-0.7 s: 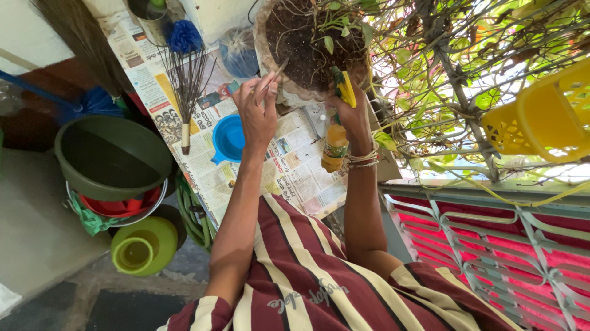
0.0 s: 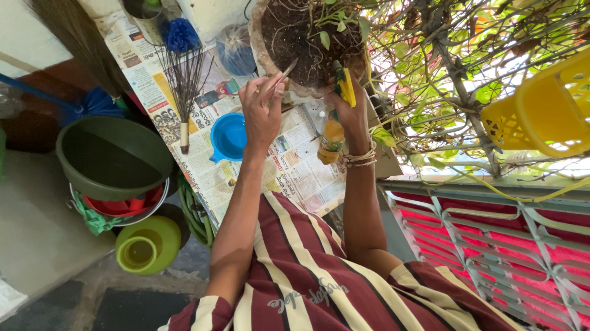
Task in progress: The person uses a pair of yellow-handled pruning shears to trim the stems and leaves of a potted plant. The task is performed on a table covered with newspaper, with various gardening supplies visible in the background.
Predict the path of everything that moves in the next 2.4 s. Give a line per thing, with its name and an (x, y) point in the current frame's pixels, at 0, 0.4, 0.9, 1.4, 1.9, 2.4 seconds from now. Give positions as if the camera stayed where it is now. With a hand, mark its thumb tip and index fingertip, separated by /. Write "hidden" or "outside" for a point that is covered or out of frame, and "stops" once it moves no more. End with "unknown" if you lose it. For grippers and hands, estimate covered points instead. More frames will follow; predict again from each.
small thin metal blade tool: (283, 75) (299, 81) (300, 90) (302, 90) (303, 83) (307, 83)
left hand: (282, 88)/(281, 76) (295, 92)/(298, 81) (300, 94)/(299, 86) (302, 97)/(302, 88) (300, 95)/(301, 83) (299, 90)/(304, 82)
right hand: (330, 95)/(330, 84) (333, 95)/(336, 84) (336, 100)/(341, 90) (334, 101)/(339, 90) (335, 96)/(342, 86) (332, 93)/(333, 82)

